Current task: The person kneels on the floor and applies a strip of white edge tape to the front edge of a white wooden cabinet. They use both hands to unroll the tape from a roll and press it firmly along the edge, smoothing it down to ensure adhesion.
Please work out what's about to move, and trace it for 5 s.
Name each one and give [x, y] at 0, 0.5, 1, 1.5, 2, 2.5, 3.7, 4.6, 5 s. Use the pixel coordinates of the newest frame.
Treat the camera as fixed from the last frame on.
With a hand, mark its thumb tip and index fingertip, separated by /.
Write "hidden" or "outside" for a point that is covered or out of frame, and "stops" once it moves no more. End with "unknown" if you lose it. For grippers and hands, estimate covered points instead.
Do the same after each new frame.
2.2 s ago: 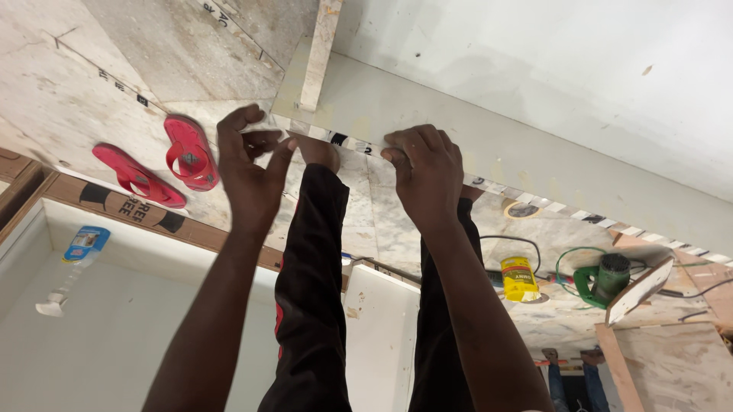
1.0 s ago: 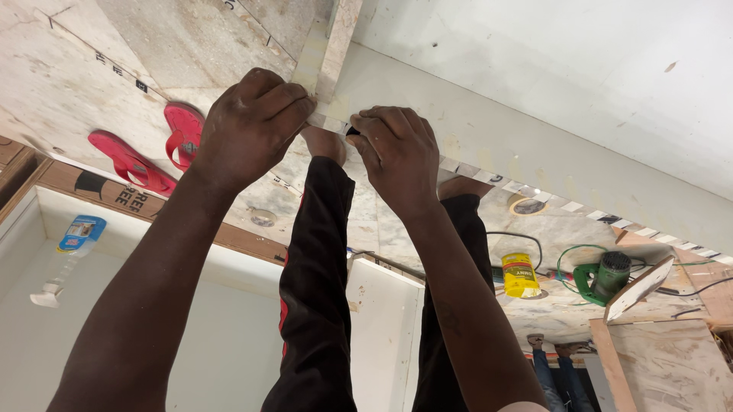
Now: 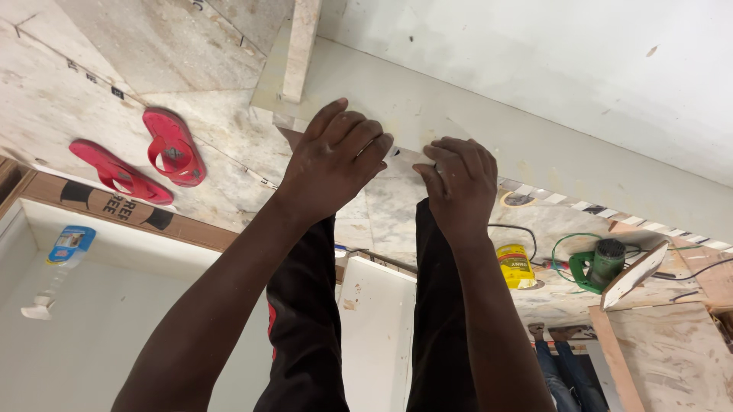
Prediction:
left hand: [384, 168]/[386, 140] [385, 154]/[391, 144] [391, 165]/[393, 131] [389, 173]/[390, 167] [401, 163]/[393, 166] [399, 163]/[390, 164] [398, 159]/[389, 157] stops
right hand: [416, 164]/[429, 150] [417, 164]/[428, 151] [417, 164]/[430, 144] [410, 120]/[407, 114] [402, 117]/[402, 122] [394, 118]/[394, 117] [385, 120]/[394, 120] [398, 120]/[407, 123] [389, 110]/[399, 111]

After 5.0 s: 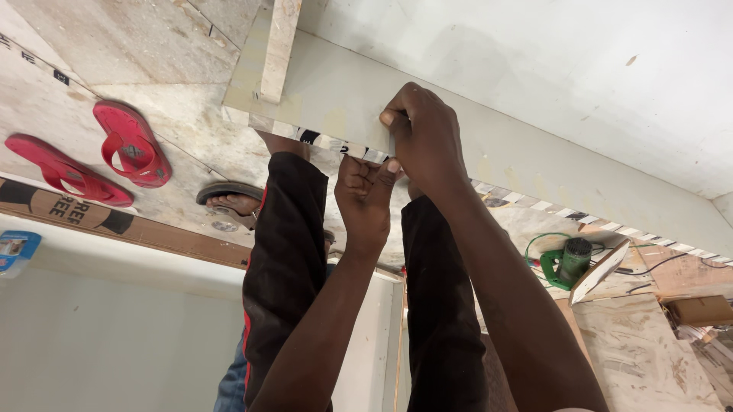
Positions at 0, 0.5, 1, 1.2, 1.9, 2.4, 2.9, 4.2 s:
masking tape strip: hidden hidden hidden [423, 156] [423, 156] [423, 141] [428, 151] [414, 145]
left hand: [394, 163]/[386, 158] [386, 154]/[385, 148] [387, 155]/[388, 151] [391, 159]/[389, 149] [416, 174]/[376, 132] [418, 173]/[374, 128] [415, 171]/[375, 126] [411, 164]/[371, 121]
right hand: [386, 115]/[395, 115] [380, 123]/[393, 124] [371, 125]/[385, 88] [367, 107]/[388, 78] [413, 134]/[421, 131] [438, 106]/[434, 107] [423, 136]/[434, 136] [406, 130]/[422, 132]

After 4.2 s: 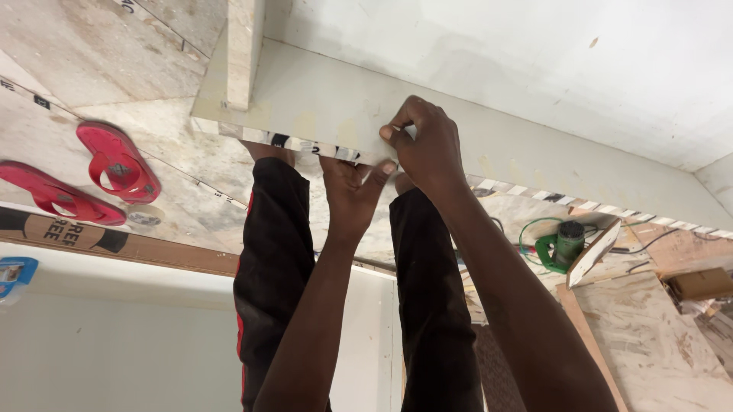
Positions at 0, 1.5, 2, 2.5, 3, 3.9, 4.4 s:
left hand: [388, 163]/[346, 126] [366, 187]/[347, 181] [379, 186]/[373, 148] [385, 178]/[385, 147] [438, 146]/[420, 116] [329, 216]/[315, 231] [372, 232]/[370, 222]
right hand: [383, 131]/[399, 131] [507, 122]/[511, 110] [467, 214]/[469, 203] [468, 207]/[461, 199] [469, 207]/[463, 196] [456, 202]/[448, 209] [441, 200]/[439, 204]

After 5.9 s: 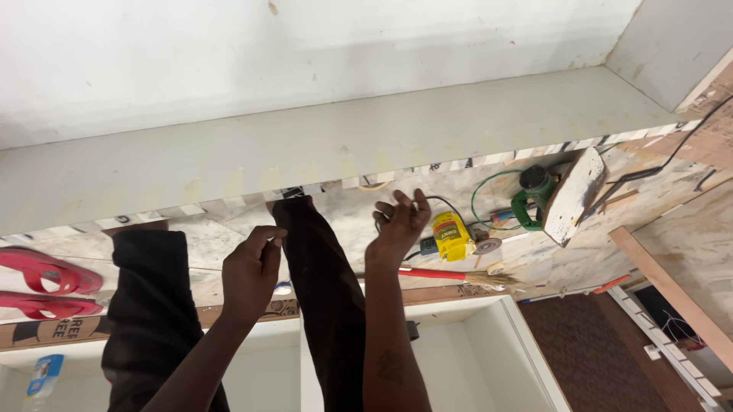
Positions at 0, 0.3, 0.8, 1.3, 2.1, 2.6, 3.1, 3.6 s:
white wooden cabinet: [309, 69] [309, 69] [364, 16] [322, 67] [340, 101] [319, 71] [289, 98] [283, 98]
left hand: [278, 243]/[280, 236] [266, 230]/[255, 206] [235, 181]/[238, 179] [171, 134]/[181, 61] [207, 138]/[139, 122] [239, 155]/[257, 155] [268, 173]/[290, 167] [274, 175]/[297, 154]
right hand: [405, 200]/[416, 191] [392, 194]/[404, 159] [424, 164]/[419, 157] [411, 135]/[406, 99] [438, 73]/[438, 31] [440, 43]/outside [423, 65]/[418, 30] [417, 66]/[420, 38]

